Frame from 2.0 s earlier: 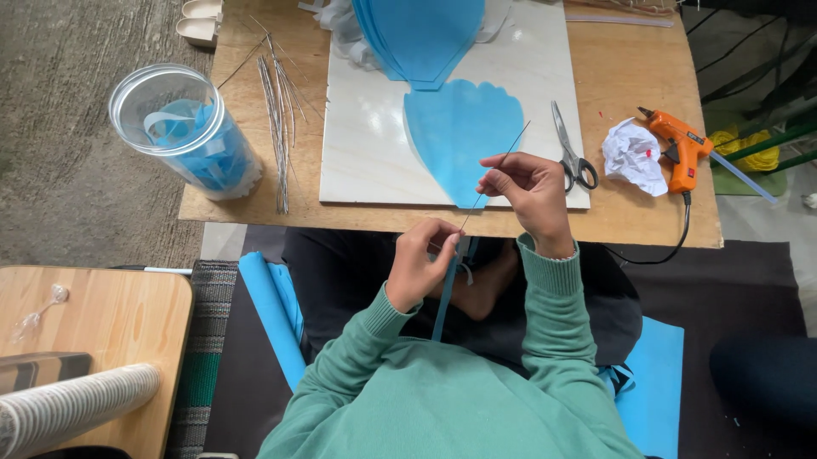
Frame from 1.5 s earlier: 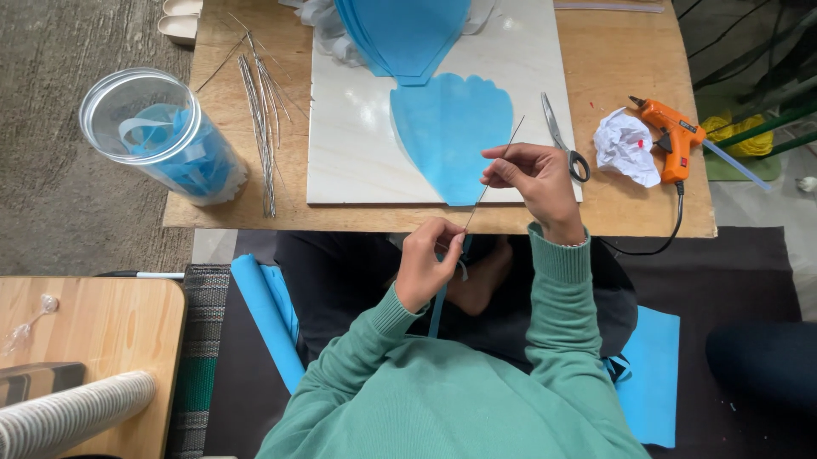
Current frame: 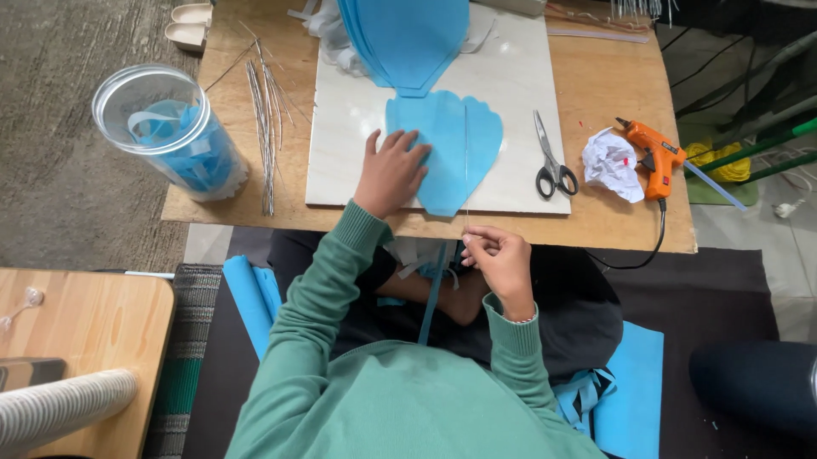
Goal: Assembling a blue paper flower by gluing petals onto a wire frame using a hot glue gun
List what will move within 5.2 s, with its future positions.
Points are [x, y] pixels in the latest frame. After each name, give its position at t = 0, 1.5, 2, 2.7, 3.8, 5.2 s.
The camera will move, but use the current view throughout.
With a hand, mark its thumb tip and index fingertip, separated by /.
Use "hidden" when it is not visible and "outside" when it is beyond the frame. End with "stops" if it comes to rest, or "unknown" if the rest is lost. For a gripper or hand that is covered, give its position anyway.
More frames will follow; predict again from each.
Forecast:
left hand: [422, 168]/[429, 149] [466, 185]/[459, 159] [469, 185]/[462, 160] [468, 186]/[468, 153] stops

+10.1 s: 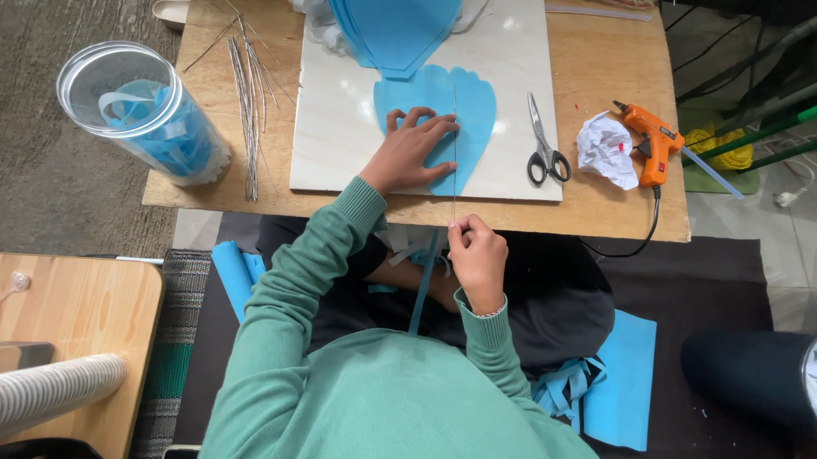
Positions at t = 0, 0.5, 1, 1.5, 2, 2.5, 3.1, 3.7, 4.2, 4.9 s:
left hand: [456, 165]/[456, 132] [460, 173]/[460, 132] [460, 173]/[457, 137] [464, 174]/[457, 140] [465, 174]/[456, 141] [466, 174]/[461, 137] [469, 175]/[462, 140] [471, 178]/[467, 137] [471, 179]/[465, 139] [466, 175]/[461, 138]
right hand: [452, 225]/[455, 237] [455, 225]/[460, 237] [453, 227]/[459, 238] [491, 133]/[484, 115] [469, 113]/[465, 101] [466, 108]/[465, 93] [466, 110]/[465, 93] [467, 110]/[475, 92] [464, 99]/[474, 97] [465, 90]/[477, 91]

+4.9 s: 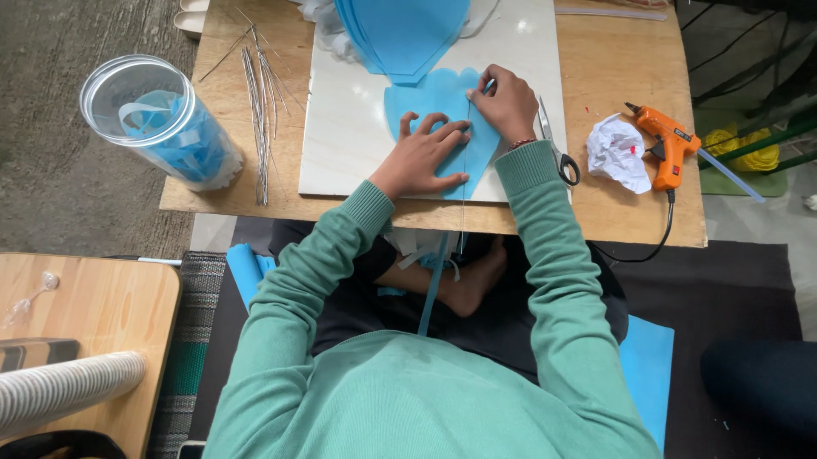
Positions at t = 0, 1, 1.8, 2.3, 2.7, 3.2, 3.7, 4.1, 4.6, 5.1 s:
right hand: [468, 93]/[481, 93] [471, 93]/[480, 84] [466, 99]/[465, 86] stops

